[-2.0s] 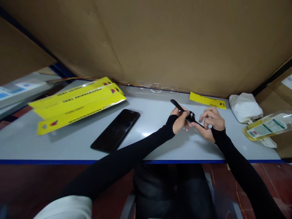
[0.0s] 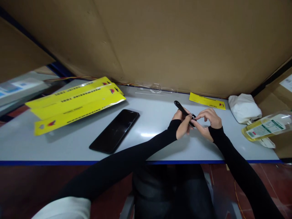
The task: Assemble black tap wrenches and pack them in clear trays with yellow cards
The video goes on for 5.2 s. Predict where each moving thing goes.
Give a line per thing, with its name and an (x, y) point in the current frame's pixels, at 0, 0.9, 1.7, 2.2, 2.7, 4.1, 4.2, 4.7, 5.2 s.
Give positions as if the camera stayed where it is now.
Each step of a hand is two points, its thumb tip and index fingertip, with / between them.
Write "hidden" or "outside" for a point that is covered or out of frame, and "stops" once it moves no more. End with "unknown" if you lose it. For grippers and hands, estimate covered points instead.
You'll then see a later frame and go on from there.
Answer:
black tap wrench: (191, 119) (191, 116) (201, 120) (192, 120) (188, 115) (186, 124) (184, 120) (184, 134) (182, 134)
clear plastic tray: (155, 89) (155, 89) (170, 105) (188, 131) (195, 123) (188, 126) (186, 122) (185, 136) (183, 136)
yellow backing card: (207, 101) (207, 101) (207, 101) (207, 101) (207, 101) (228, 91) (231, 90) (230, 91) (231, 94)
left hand: (194, 113)/(188, 114) (194, 116)/(192, 115) (174, 100)/(169, 86) (189, 113)/(184, 105) (194, 112)/(184, 105) (194, 119)/(190, 110) (192, 117)/(189, 108) (195, 134)/(197, 129) (193, 134)/(196, 131)
right hand: (194, 118)/(196, 120) (194, 117)/(197, 126) (197, 113)/(199, 116) (187, 120)/(191, 116) (191, 121)/(188, 117) unknown

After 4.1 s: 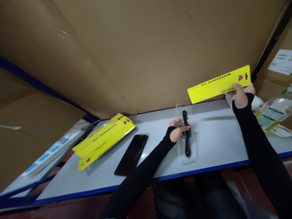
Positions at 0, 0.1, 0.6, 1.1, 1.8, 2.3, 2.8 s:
black tap wrench: (187, 133) (184, 130) (184, 143) (183, 144) (182, 146) stops
clear plastic tray: (186, 135) (183, 132) (183, 145) (181, 145) (180, 148) stops
left hand: (191, 127)/(188, 119) (188, 125)/(186, 118) (193, 141)/(196, 135) (192, 142)/(196, 138) (191, 144)/(194, 142) (191, 144)/(195, 141) (190, 144)/(193, 122)

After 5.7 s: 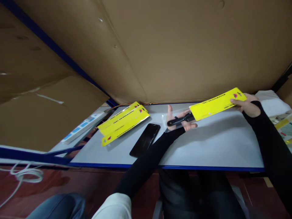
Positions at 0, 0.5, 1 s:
left hand: (175, 102)/(196, 110) (172, 101)/(194, 105) (189, 115)/(192, 104)

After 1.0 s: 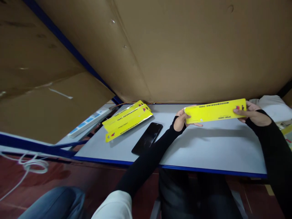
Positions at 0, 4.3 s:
yellow backing card: (215, 111) (208, 108)
yellow backing card: (129, 125) (216, 130)
left hand: (192, 116)/(195, 105) (217, 132)/(210, 121)
right hand: (232, 115)/(239, 109) (218, 112)/(222, 118)

